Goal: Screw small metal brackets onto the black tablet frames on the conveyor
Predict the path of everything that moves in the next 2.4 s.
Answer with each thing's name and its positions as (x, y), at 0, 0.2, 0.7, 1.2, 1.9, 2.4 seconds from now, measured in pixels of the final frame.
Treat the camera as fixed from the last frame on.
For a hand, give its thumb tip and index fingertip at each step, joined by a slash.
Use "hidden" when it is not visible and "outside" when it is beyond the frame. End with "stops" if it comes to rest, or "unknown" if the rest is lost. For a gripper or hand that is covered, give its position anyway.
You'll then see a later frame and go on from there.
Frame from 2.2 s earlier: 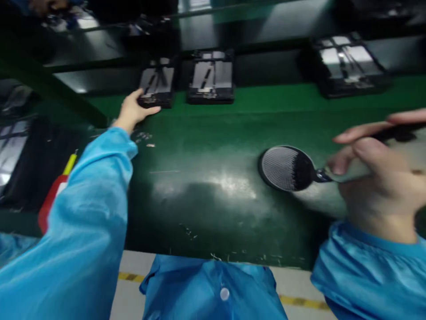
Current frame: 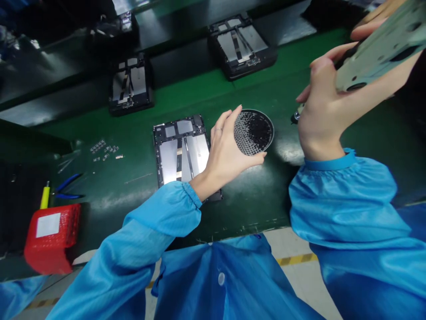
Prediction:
pale green electric screwdriver: (369, 60) (363, 63) (351, 67) (359, 63) (352, 68) (349, 68)
round perforated screw tray: (252, 132) (251, 131) (246, 128) (250, 127) (253, 131) (243, 122)
left hand: (256, 152)/(243, 106) (257, 148)/(232, 100) (257, 142)/(231, 93) (262, 140)/(232, 92) (257, 150)/(233, 94) (257, 143)/(226, 85)
right hand: (338, 51)/(348, 40) (320, 66)/(357, 34) (310, 74)/(341, 48) (306, 74)/(333, 52) (308, 76)/(334, 53) (304, 78)/(329, 53)

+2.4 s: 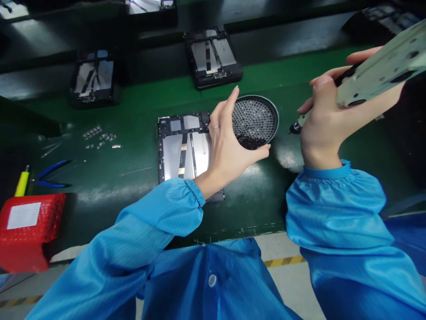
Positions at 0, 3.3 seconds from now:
round perforated screw tray: (254, 122) (242, 155)
left hand: (263, 145)/(246, 81) (91, 171)/(96, 161)

